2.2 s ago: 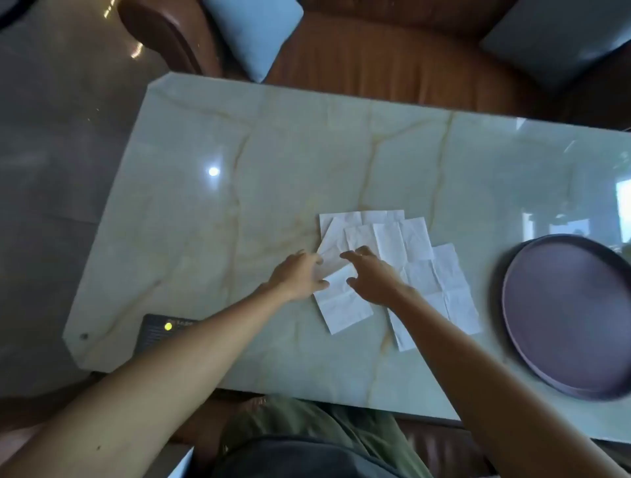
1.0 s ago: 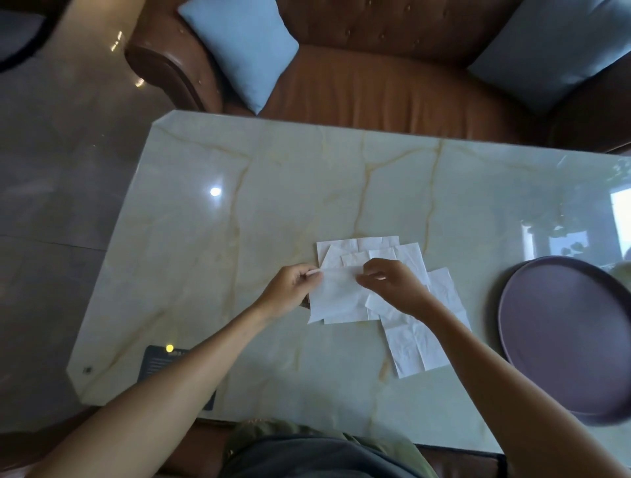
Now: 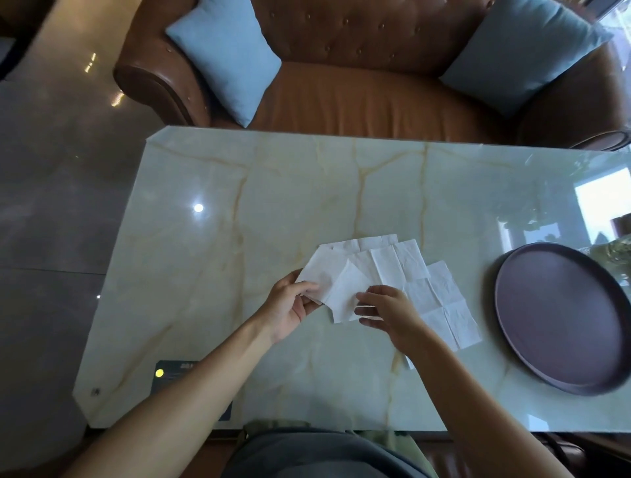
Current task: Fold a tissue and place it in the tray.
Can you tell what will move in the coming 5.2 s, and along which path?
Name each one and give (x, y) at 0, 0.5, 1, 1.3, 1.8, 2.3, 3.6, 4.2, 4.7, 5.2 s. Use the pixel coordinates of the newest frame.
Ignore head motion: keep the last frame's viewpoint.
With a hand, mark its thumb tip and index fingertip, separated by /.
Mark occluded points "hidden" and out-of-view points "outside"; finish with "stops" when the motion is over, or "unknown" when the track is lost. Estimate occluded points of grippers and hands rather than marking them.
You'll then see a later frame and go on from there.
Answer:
white paper tissue: (333, 281) (334, 279) (339, 287) (338, 281) (341, 277) (348, 274) (337, 288) (335, 289) (334, 287) (340, 289)
left hand: (319, 286)/(321, 273) (329, 278)/(333, 272) (333, 274)/(339, 274) (332, 275)/(336, 272) (312, 244)/(322, 264) (328, 270)/(326, 271) (334, 286)/(333, 268) (331, 274)/(332, 268) (328, 270)/(327, 274) (343, 274)/(342, 276)
right hand: (358, 296)/(359, 298) (358, 280)/(365, 273) (353, 287)/(348, 291) (347, 293)/(353, 262) (350, 277)/(350, 287) (364, 272)/(358, 263) (350, 277)/(349, 279) (343, 272)/(343, 273) (357, 274)/(361, 286) (349, 284)/(348, 276)

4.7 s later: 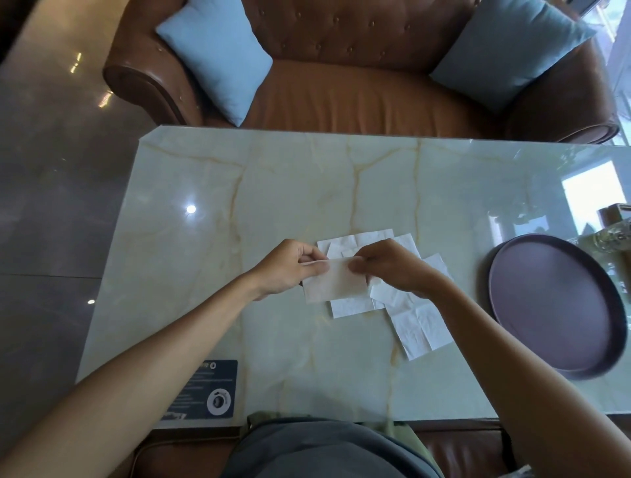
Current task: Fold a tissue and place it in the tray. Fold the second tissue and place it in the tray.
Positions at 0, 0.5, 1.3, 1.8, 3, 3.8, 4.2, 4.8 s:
white paper tissue: (335, 281) (340, 282) (482, 286) (535, 304) (563, 309) (545, 309) stops
white paper tissue: (402, 244) (402, 244) (402, 244) (402, 244) (402, 244) (402, 244) (399, 249) (403, 257)
left hand: (327, 265)/(327, 269) (342, 268)/(342, 270) (478, 280)/(466, 273) (526, 294)/(525, 291) (466, 278)/(465, 276) (384, 259)/(370, 240) (386, 252)/(377, 253) (396, 247)/(398, 253)
right hand: (356, 268)/(360, 280) (349, 278)/(347, 270) (507, 290)/(501, 287) (556, 317)/(557, 320) (530, 296)/(536, 297) (404, 272)/(408, 274) (402, 264)/(408, 272) (415, 247)/(406, 243)

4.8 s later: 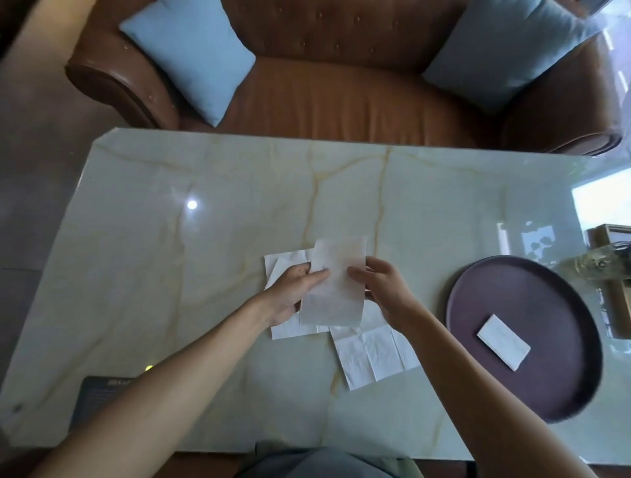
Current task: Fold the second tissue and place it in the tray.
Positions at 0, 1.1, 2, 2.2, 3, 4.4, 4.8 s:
white paper tissue: (335, 282) (339, 287) (331, 282) (334, 280) (356, 294) (492, 326) (507, 339)
left hand: (329, 270)/(336, 275) (314, 263)/(334, 257) (320, 252)/(323, 263) (323, 248)/(329, 256) (340, 298)/(341, 299) (482, 313)/(477, 310) (492, 323)/(491, 323)
right hand: (350, 271)/(341, 266) (359, 270)/(356, 265) (372, 266)/(369, 279) (363, 270)/(348, 278) (355, 286)/(366, 264) (501, 339)/(493, 331) (526, 350)/(531, 365)

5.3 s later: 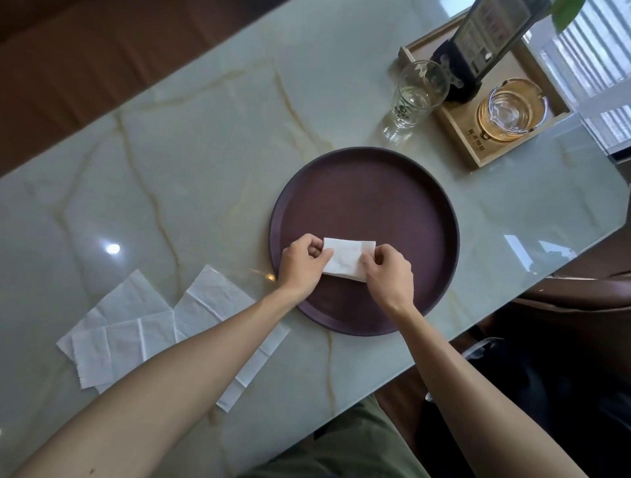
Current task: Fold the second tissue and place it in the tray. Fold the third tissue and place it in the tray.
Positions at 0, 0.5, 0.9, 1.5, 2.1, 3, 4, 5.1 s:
white paper tissue: (348, 259) (350, 261) (352, 263) (339, 268) stops
white paper tissue: (217, 306) (217, 306) (217, 306) (217, 306) (217, 306) (220, 346) (160, 376) (104, 392)
left hand: (329, 250)/(322, 252) (326, 245)/(324, 252) (331, 247)/(316, 258) (305, 251)/(298, 264) (167, 341)/(156, 336) (158, 390)/(153, 394) (96, 433)/(110, 414) (13, 449)/(37, 435)
right hand: (371, 255)/(372, 267) (374, 256)/(381, 275) (377, 259)/(385, 273) (394, 267)/(399, 289) (227, 320)/(245, 292) (210, 327)/(213, 284) (123, 366)/(97, 356) (70, 398)/(106, 382)

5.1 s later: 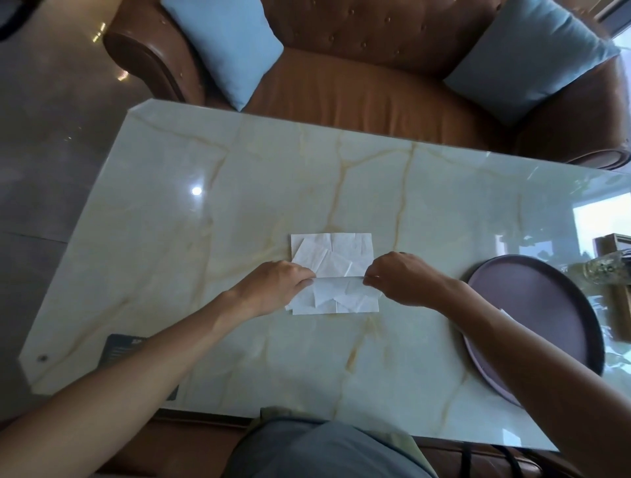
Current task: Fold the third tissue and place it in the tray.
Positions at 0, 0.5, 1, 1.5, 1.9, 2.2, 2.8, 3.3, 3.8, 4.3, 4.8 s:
white paper tissue: (339, 287) (338, 281) (378, 288) (379, 279) (387, 278) (372, 260) (367, 284) (371, 291) (372, 297) (410, 298) (511, 332)
left hand: (309, 276)/(308, 279) (304, 303)/(301, 265) (357, 272)/(372, 273) (366, 260)/(377, 259) (376, 247)/(375, 258) (357, 235)/(359, 245) (353, 282)/(350, 262) (353, 296)/(358, 281) (360, 279)/(361, 283) (401, 274)/(399, 281) (507, 312)/(503, 318)
right hand: (367, 274)/(377, 282) (370, 268)/(382, 278) (368, 278)/(391, 295) (389, 263)/(393, 271) (391, 256)/(395, 267) (419, 251)/(413, 254) (386, 272)/(391, 263) (381, 300)/(376, 284) (380, 288)/(378, 293) (441, 295)/(438, 306) (514, 331)/(504, 328)

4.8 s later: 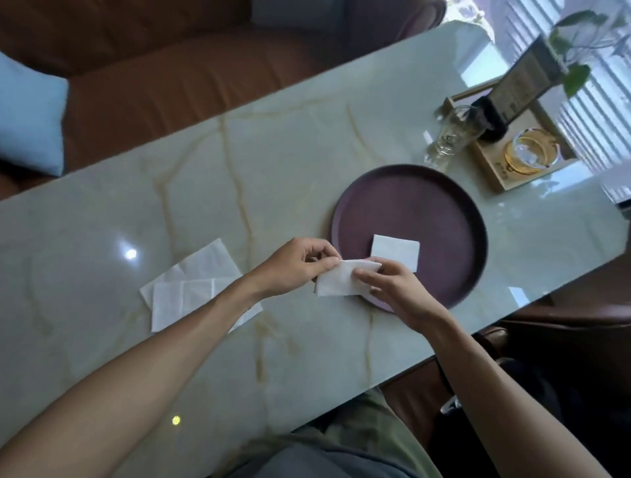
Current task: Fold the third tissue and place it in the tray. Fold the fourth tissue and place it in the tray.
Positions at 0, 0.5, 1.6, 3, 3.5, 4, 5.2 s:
white paper tissue: (345, 278) (393, 255) (396, 255) (390, 256) stops
white paper tissue: (192, 301) (192, 301) (192, 301) (192, 301) (179, 306) (210, 311) (169, 297)
left hand: (336, 259)/(337, 266) (375, 251)/(372, 246) (378, 249)/(367, 249) (182, 324)/(170, 316) (169, 321)/(165, 336) (179, 310)/(185, 301) (126, 291)/(141, 283)
right hand: (354, 272)/(350, 271) (408, 255)/(405, 256) (415, 255)/(424, 261) (213, 295)/(217, 273) (198, 298)/(199, 297) (206, 301)/(210, 306) (159, 281)/(166, 281)

